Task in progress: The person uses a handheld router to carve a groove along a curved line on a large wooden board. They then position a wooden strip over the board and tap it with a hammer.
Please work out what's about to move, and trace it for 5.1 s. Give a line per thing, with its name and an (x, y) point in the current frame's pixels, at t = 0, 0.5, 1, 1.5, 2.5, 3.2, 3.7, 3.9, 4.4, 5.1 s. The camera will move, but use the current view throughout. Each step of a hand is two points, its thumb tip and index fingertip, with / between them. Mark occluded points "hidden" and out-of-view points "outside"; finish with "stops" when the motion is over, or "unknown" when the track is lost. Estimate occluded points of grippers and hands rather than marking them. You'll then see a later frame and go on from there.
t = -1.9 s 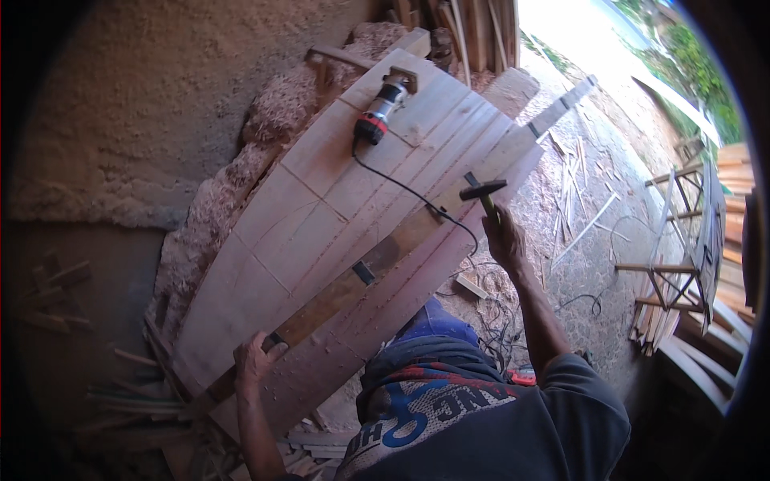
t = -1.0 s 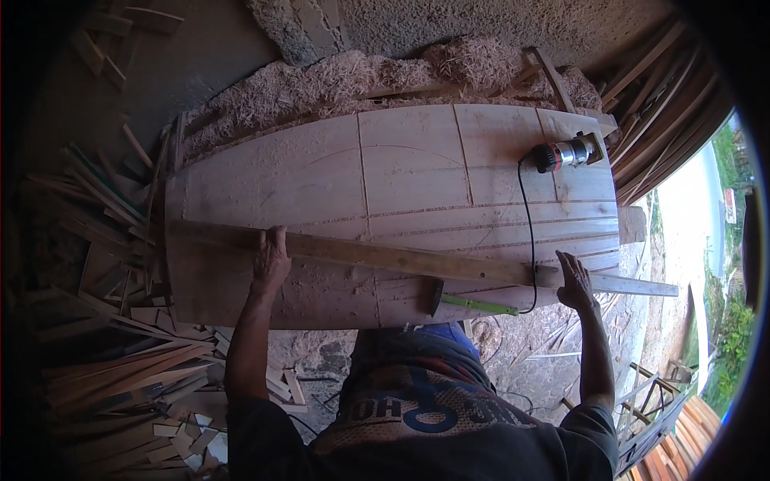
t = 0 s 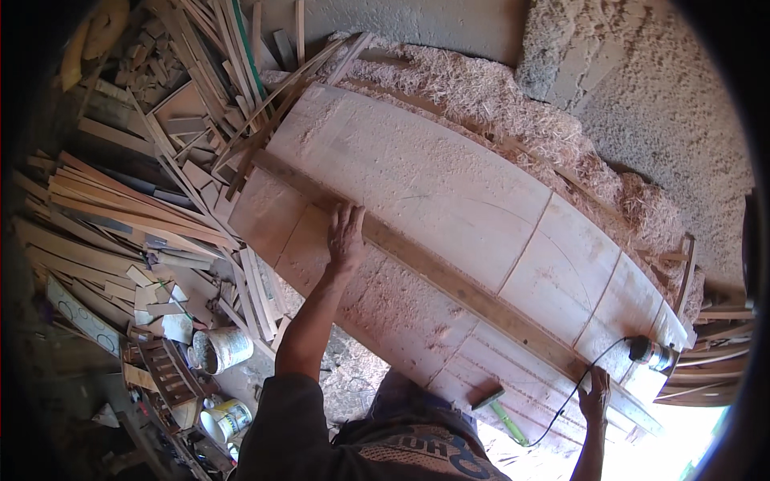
long wooden strip: (457, 286) (418, 289) (425, 265) (438, 275) (463, 296) (506, 301) (495, 279) (470, 271) (472, 264) (522, 312)
left hand: (360, 235)/(363, 208) (360, 258)/(347, 217) (352, 242)/(341, 208) (313, 138)/(288, 151) (362, 215)/(328, 211) (363, 192)/(322, 184) (381, 193)/(342, 186) (379, 197)/(337, 192) (377, 197)/(341, 197) (369, 188)/(335, 180)

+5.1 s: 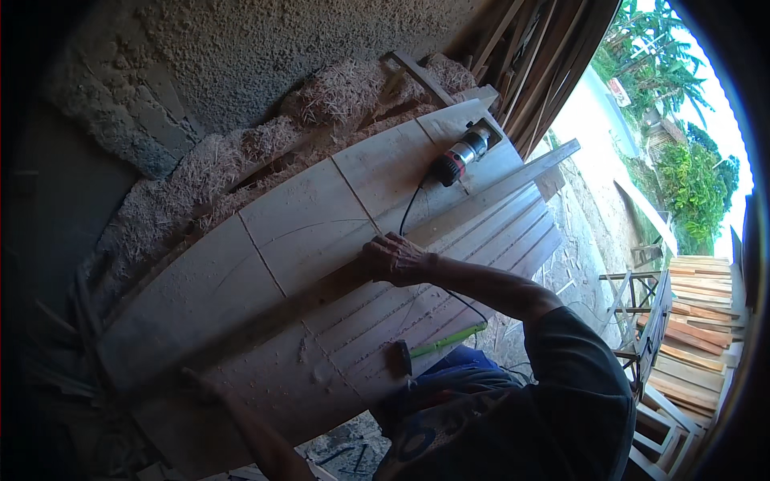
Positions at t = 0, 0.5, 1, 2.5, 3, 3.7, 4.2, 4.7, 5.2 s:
long wooden strip: (337, 285) (333, 285) (303, 301) (243, 339) (242, 343) (242, 343) (249, 339) (247, 339) (242, 343)
left hand: (184, 366)/(171, 387) (248, 330)/(213, 320) (271, 335)/(255, 309) (175, 363)/(161, 393) (175, 366)/(159, 393) stops
right hand: (376, 280)/(362, 258) (421, 271)/(422, 262) (459, 242)/(448, 232) (369, 270)/(347, 248) (367, 272)/(351, 248) (356, 286)/(332, 262) (355, 287)/(334, 259) (358, 283)/(335, 258) (353, 281)/(341, 255)

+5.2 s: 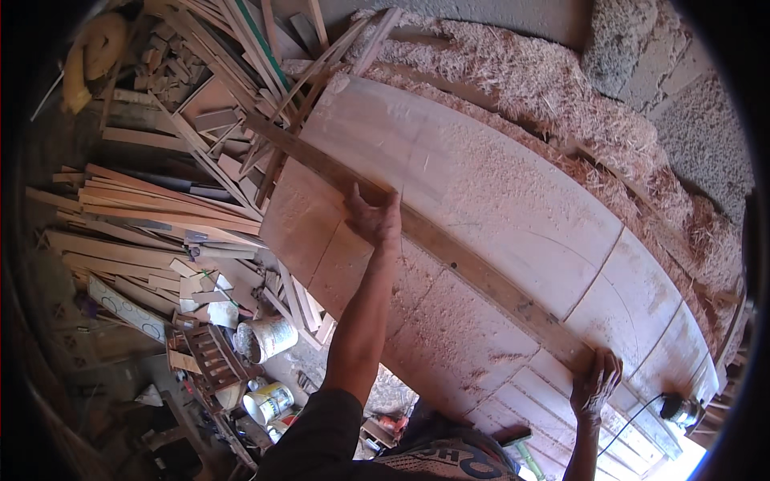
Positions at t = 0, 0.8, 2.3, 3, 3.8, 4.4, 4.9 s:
hammer with green handle: (525, 453) (525, 453) (525, 453) (523, 453) (577, 359) (568, 344) (566, 338)
long wooden strip: (484, 278) (486, 277) (512, 299) (513, 303) (517, 299) (516, 300) (513, 293)
left hand: (393, 189)/(353, 183) (384, 185)/(367, 181) (517, 293)/(521, 256) (516, 261)/(518, 224) (524, 258)/(525, 223) stops
right hand: (580, 371)/(602, 350) (580, 372)/(604, 351) (574, 373)/(598, 350) (513, 443)/(528, 427) (568, 361)/(584, 335) (560, 351)/(572, 321) (559, 349)/(571, 321)

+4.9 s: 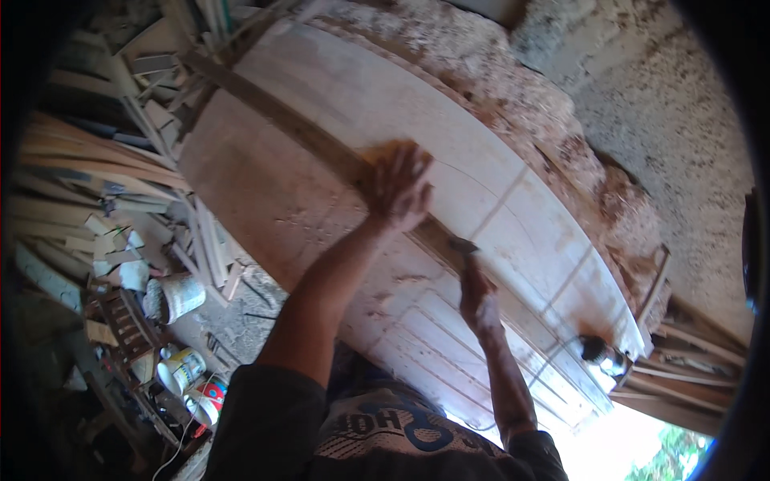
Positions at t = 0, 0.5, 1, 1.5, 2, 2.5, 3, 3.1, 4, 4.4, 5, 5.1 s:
hammer with green handle: (469, 263) (439, 290) (437, 292) (360, 173) (243, 68) (235, 75) (353, 219) (362, 245) (358, 269) stops
long wooden strip: (415, 221) (374, 182) (369, 178) (356, 172) (366, 180) (332, 169) (392, 196) (400, 205) (420, 228) stops
corded handheld router: (604, 356) (604, 356) (604, 356) (604, 356) (604, 356) (604, 356) (604, 356) (604, 356) (594, 355) (590, 360) (552, 361) (545, 337)
left hand: (429, 187)/(428, 156) (303, 111)/(267, 104) (286, 109)/(253, 106) (289, 110)/(257, 108) (302, 110)/(267, 104) (301, 118)/(271, 108) (285, 99)/(259, 96) (286, 97)/(262, 90) (305, 166)/(288, 152) (425, 242)/(420, 207) (522, 333)/(549, 315) (530, 344)/(560, 306)
right hand: (463, 278)/(473, 248) (432, 297)/(452, 273) (432, 303)/(451, 281) (367, 195)/(369, 160) (258, 89)/(242, 65) (249, 97)/(233, 70) (350, 237)/(359, 205) (356, 262)/(364, 231) (603, 375)/(606, 347) (594, 389)/(604, 367) (542, 372)/(574, 349) (530, 351)/(570, 321)

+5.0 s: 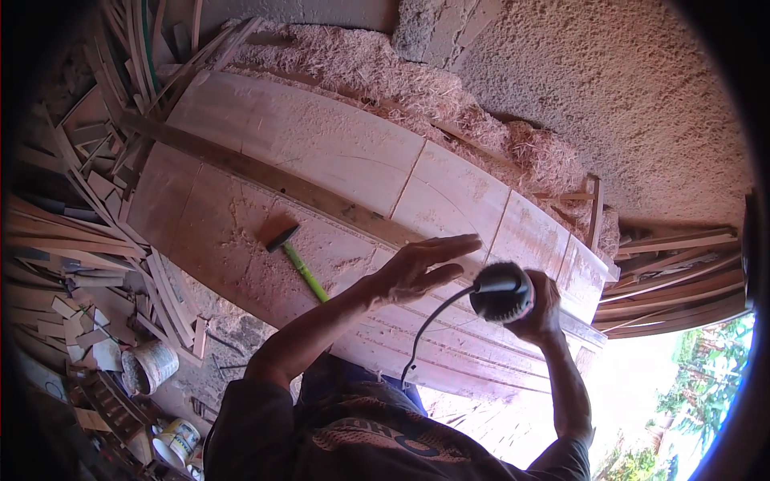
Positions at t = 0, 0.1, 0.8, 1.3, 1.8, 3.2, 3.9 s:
corded handheld router: (508, 295) (488, 271) (419, 141) (417, 162) (417, 169) (422, 177) (425, 180)
left hand: (456, 266)/(474, 241) (456, 259)/(474, 221) (388, 128)/(401, 88) (308, 150)/(289, 138) (306, 181)/(270, 176) (298, 181)/(264, 178) (296, 179)/(266, 179)
right hand: (503, 310)/(522, 273) (479, 290)/(502, 245) (396, 200)/(391, 155) (404, 209)/(400, 173) (427, 167)/(394, 171) (407, 218)/(395, 169) (403, 219)/(396, 171)

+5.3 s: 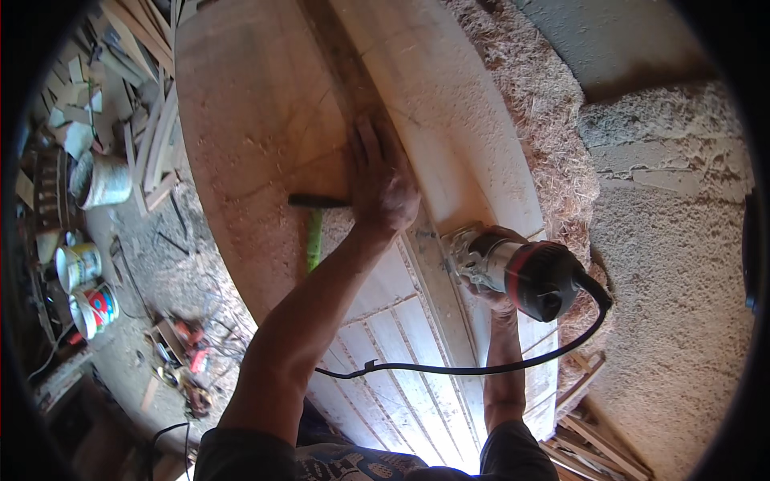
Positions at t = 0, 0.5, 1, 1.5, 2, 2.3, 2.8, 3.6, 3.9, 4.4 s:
corded handheld router: (511, 267) (489, 236) (471, 206) (471, 176) (457, 146) (455, 129) (457, 123) (441, 96) (436, 81) (433, 60)
left hand: (412, 166)/(382, 121) (402, 173)/(377, 123) (399, 171)/(375, 125) (402, 169)/(381, 126) (410, 174)/(377, 129) (410, 174)/(378, 129) (385, 130)/(370, 96) (338, 49)/(322, 20) (340, 49)/(322, 21) (341, 52)/(333, 26)
right hand: (471, 282)/(492, 232) (490, 242)/(478, 208) (440, 245)/(466, 181) (455, 199)/(451, 151) (420, 176)/(433, 135) (418, 163)/(432, 123) (421, 154)/(435, 114) (453, 100)/(425, 83) (450, 79)/(419, 69) (440, 61)/(408, 49)

